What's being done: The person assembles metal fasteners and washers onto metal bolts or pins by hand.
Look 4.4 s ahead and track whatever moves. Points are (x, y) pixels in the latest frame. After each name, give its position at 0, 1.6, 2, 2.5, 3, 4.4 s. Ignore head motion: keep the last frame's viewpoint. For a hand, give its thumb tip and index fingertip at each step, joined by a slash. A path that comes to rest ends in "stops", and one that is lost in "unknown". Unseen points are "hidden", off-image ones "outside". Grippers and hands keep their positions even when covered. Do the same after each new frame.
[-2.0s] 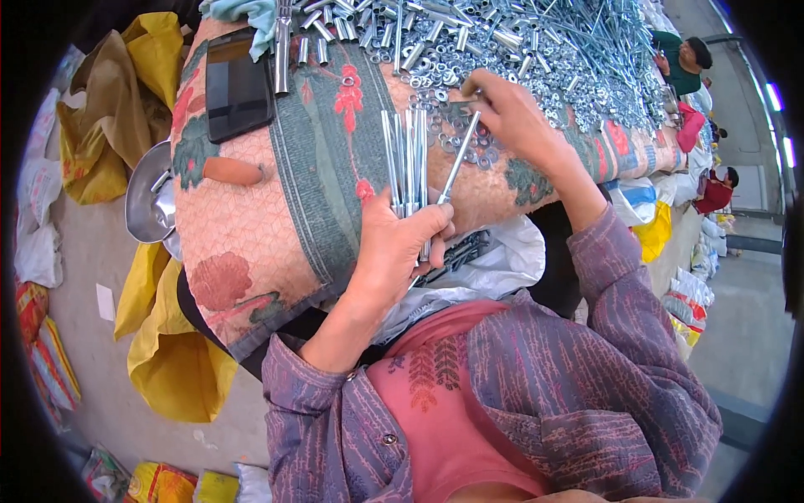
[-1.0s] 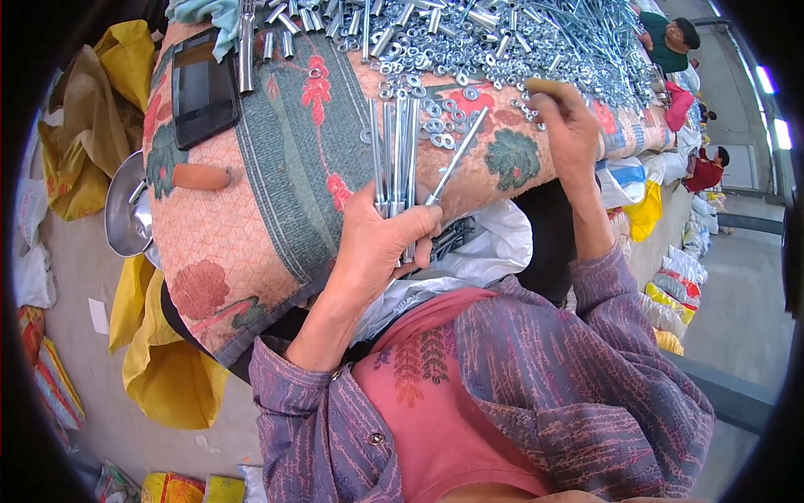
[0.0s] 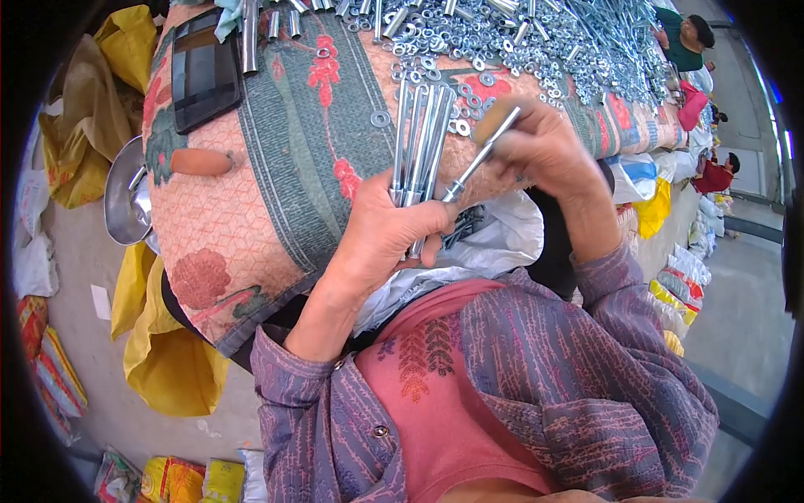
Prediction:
bunch of steel sleeve bolts: (418, 157) (418, 160) (421, 164) (443, 171) (409, 148) (400, 150)
steel sleeve bolt: (476, 163) (499, 163) (501, 167) (512, 167) hidden hidden
small steel hex nut: (489, 146) (491, 170) (491, 176) (498, 185) hidden hidden
left hand: (453, 212)/(443, 199) (457, 205)/(447, 197) (455, 207)/(449, 201) (464, 219)/(450, 200) (442, 202)/(445, 169) (436, 195)/(433, 185)
right hand: (487, 145)/(476, 136) (531, 137)/(495, 141) (536, 131)/(491, 135) (501, 178)/(491, 179) (499, 89)/(505, 84) (503, 67)/(494, 61)

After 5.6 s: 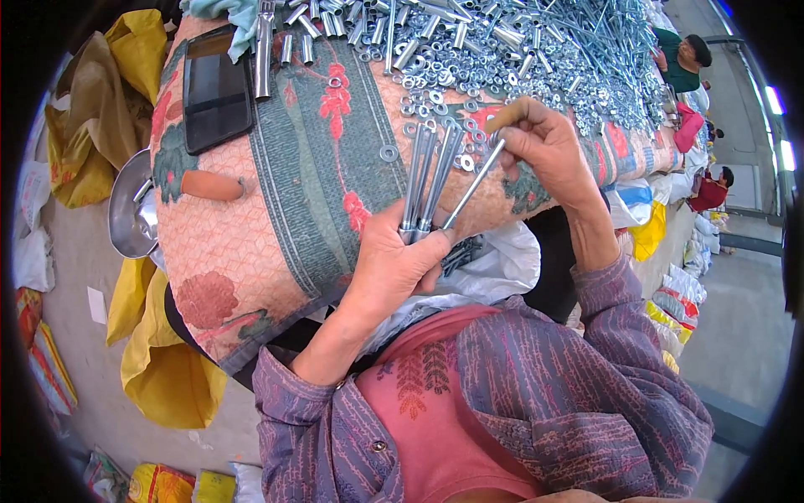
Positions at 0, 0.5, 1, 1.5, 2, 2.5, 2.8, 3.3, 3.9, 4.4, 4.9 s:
steel sleeve bolt: (471, 190) (479, 202) (484, 204) (477, 195) (482, 195) (484, 204) (486, 202) (508, 187) (504, 185) (504, 188) (476, 233)
flat steel washer: hidden (513, 153) (517, 151) (457, 224) (462, 223) (462, 232) (463, 232) (484, 205) (484, 203) (485, 209) hidden
small steel hex nut: hidden hidden hidden hidden hidden (520, 155) (480, 210) (497, 193) (489, 197) (490, 203) hidden
left hand: (452, 236)/(443, 226) (457, 244)/(448, 235) (459, 253)/(456, 237) (455, 245)/(447, 228) (459, 242)/(449, 228) (458, 249)/(452, 234) (461, 249)/(457, 234) (457, 232)/(452, 231) (458, 236)/(454, 238) (460, 241)/(455, 239) (466, 239)/(454, 225)
right hand: (503, 130)/(494, 127) (524, 148)/(518, 140) (523, 159)/(528, 148) (529, 112)/(528, 95) (518, 98)/(521, 93) (528, 155)/(523, 143) (489, 206)/(476, 181) (502, 188)/(489, 172) (523, 169)/(493, 151) (502, 204)/(479, 184) (509, 214)/(496, 202)

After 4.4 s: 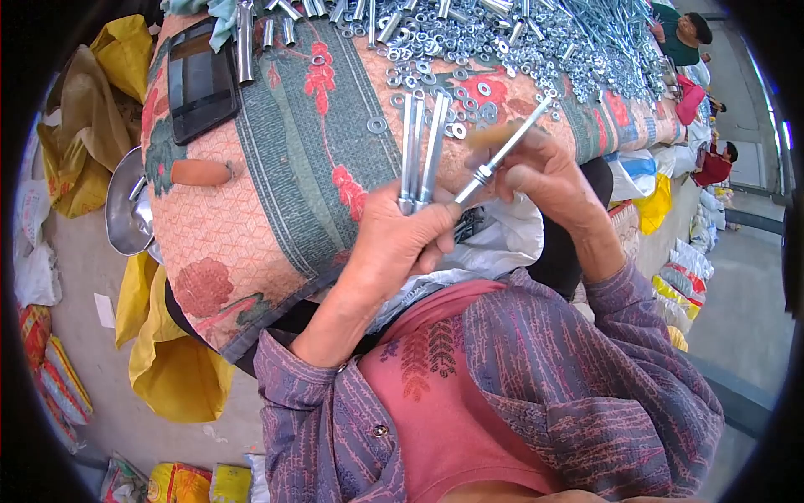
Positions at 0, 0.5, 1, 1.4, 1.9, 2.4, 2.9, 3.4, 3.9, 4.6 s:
bunch of steel sleeve bolts: (418, 160) (426, 161) (426, 168) (416, 161) (411, 161) (421, 166) (421, 166) (430, 171) (423, 165) (431, 170)
steel sleeve bolt: (500, 155) (475, 204) hidden hidden hidden hidden hidden hidden hidden hidden
steel sleeve bolt: hidden hidden hidden hidden (452, 150) (459, 160) (469, 164) (480, 179) (475, 167) (478, 175)
flat steel washer: hidden hidden hidden hidden hidden hidden hidden (511, 138) (456, 196) (458, 201)
left hand: (457, 211)/(452, 209) (462, 209)/(451, 196) (447, 191)/(450, 164) (439, 190)/(451, 183) (442, 193)/(449, 189) (447, 198)/(448, 199) (451, 201)/(453, 200) (459, 215)/(456, 214) (450, 208)/(449, 207) (456, 214)/(455, 210)
right hand: (498, 171)/(474, 152) (508, 182)/(493, 171) (508, 97)/(481, 69) (513, 99)/(504, 81) (499, 98)/(502, 87) (501, 74)/(504, 71) (502, 119)/(499, 111) (510, 139)/(507, 127) (498, 92)/(494, 83) (514, 137)/(503, 127)

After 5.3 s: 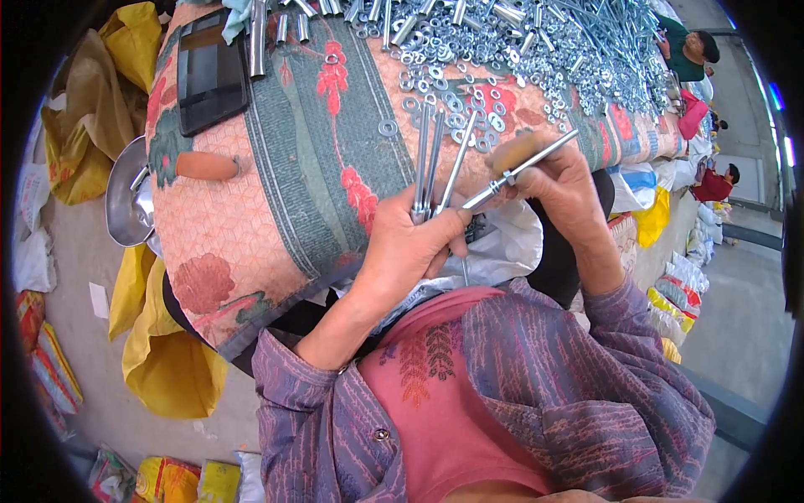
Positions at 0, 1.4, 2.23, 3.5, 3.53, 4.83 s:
bunch of steel sleeve bolts: (433, 170) (450, 180) (438, 172) (446, 177) (446, 177) (438, 177)
steel sleeve bolt: hidden hidden (461, 160) (483, 172) stops
left hand: (462, 212)/(457, 211) (463, 222)/(451, 212) (450, 203)/(467, 196) (463, 212)/(464, 206) stops
right hand: (520, 171)/(503, 152) (492, 190)/(483, 183) (506, 111)/(511, 109) (507, 109)/(503, 103) (510, 116)/(505, 111) (519, 95)/(518, 83)

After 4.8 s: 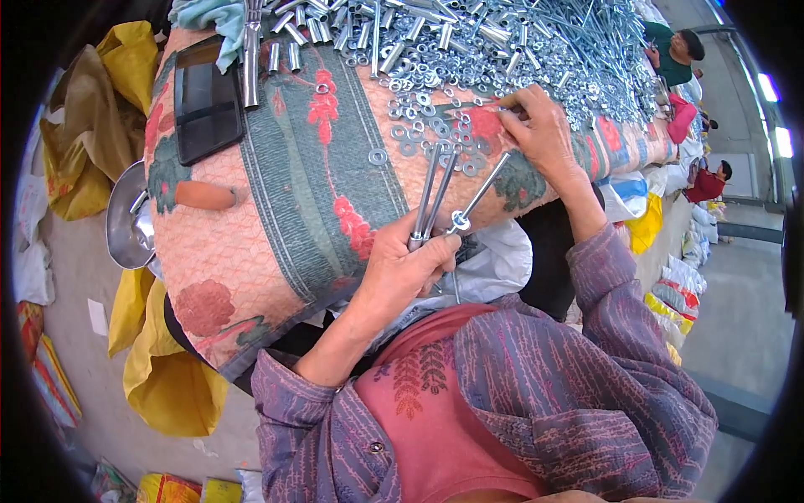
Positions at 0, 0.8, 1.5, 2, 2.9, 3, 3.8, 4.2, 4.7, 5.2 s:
bunch of steel sleeve bolts: (430, 201) (433, 202) (438, 203) (424, 194) (422, 191) (429, 193) (489, 242) (449, 207) (448, 203) (439, 196)
steel sleeve bolt: (477, 196) (494, 210) (511, 205) (504, 199) (500, 196) (504, 197) (501, 211) hidden hidden hidden
flat steel washer: (460, 220) (464, 240) (488, 217) (481, 214) (481, 211) (485, 213) hidden hidden hidden hidden
left hand: (456, 240)/(456, 228) (460, 243)/(465, 240) (453, 245)/(455, 245) (451, 237)/(447, 233) (451, 239)/(447, 237) (454, 242)/(451, 239) (456, 257)/(450, 250) (472, 245)/(469, 221) (447, 236)/(457, 235) (444, 233)/(452, 239)
right hand: (508, 114)/(507, 102) (495, 217)/(482, 202) (529, 194)/(510, 178) (530, 179)/(503, 160) (535, 169)/(491, 170) (540, 166)/(493, 164) (494, 213)/(490, 229) (505, 184)/(502, 172) (494, 129)/(486, 122) (488, 119)/(491, 119)

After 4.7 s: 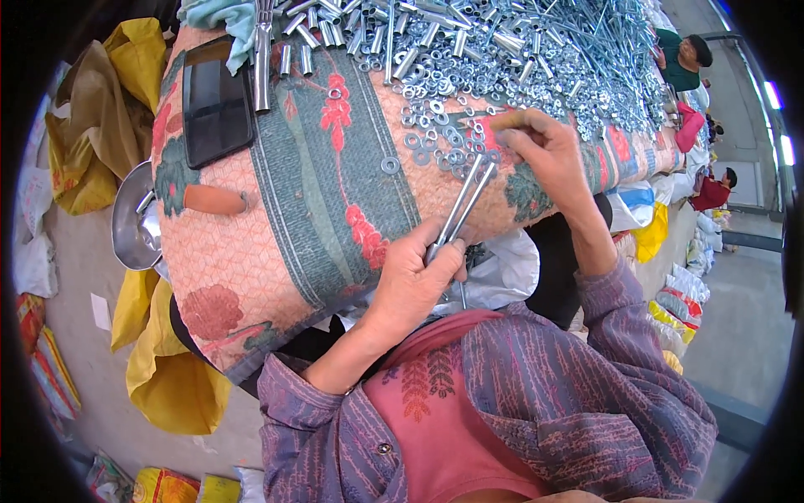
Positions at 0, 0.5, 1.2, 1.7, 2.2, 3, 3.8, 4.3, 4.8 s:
bunch of steel sleeve bolts: (461, 211) (452, 204) (457, 211) (454, 209) (450, 205) (453, 208) (457, 211) (455, 207) (443, 200)
steel sleeve bolt: (470, 205) (474, 201) (476, 216) (481, 211) (473, 208) (476, 211) (525, 207) (516, 203) (508, 198)
flat steel washer: hidden hidden (506, 180) (465, 232) (458, 229) (459, 233) (502, 221) (496, 216) (488, 214)
right hand: (507, 138)/(500, 130) (502, 127)/(504, 128) (514, 186)/(515, 174) (522, 103)/(527, 102) (527, 137)/(528, 128) (518, 176)/(507, 162) (540, 206)/(524, 187) (512, 211)/(504, 196) (531, 206)/(512, 181)

